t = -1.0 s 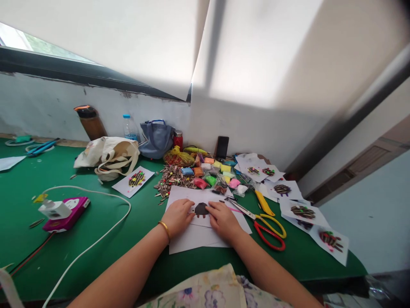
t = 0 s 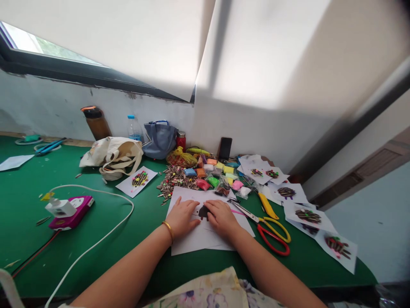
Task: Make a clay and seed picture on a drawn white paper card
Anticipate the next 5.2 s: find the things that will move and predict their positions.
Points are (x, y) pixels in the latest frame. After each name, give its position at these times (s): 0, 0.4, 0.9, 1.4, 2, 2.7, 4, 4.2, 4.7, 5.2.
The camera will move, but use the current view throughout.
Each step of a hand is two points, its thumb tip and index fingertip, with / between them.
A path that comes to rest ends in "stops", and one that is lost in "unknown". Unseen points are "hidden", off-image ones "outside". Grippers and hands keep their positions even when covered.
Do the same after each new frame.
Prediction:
small piece of dark clay: hidden hidden hidden hidden hidden (230, 201) (204, 208) stops
left hand: (199, 222)/(201, 205) (199, 222)/(201, 205) (199, 222)/(201, 205) (199, 221)/(200, 205) (198, 222)/(200, 205) (198, 222)/(200, 205) (200, 209)/(199, 212) stops
right hand: (209, 214)/(203, 204) (208, 215)/(201, 207) (207, 215)/(201, 205) (208, 212)/(203, 202) (212, 210)/(207, 204) (229, 202)/(228, 198) (209, 207)/(205, 209) (212, 206)/(208, 206) (209, 211)/(204, 210) (209, 212)/(203, 210)

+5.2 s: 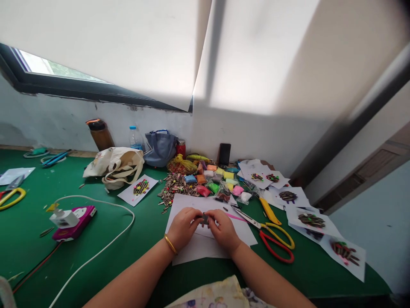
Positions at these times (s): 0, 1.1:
left hand: (201, 219)/(203, 218) (207, 224)/(208, 226)
right hand: (210, 218)/(204, 217) (202, 231)/(204, 218)

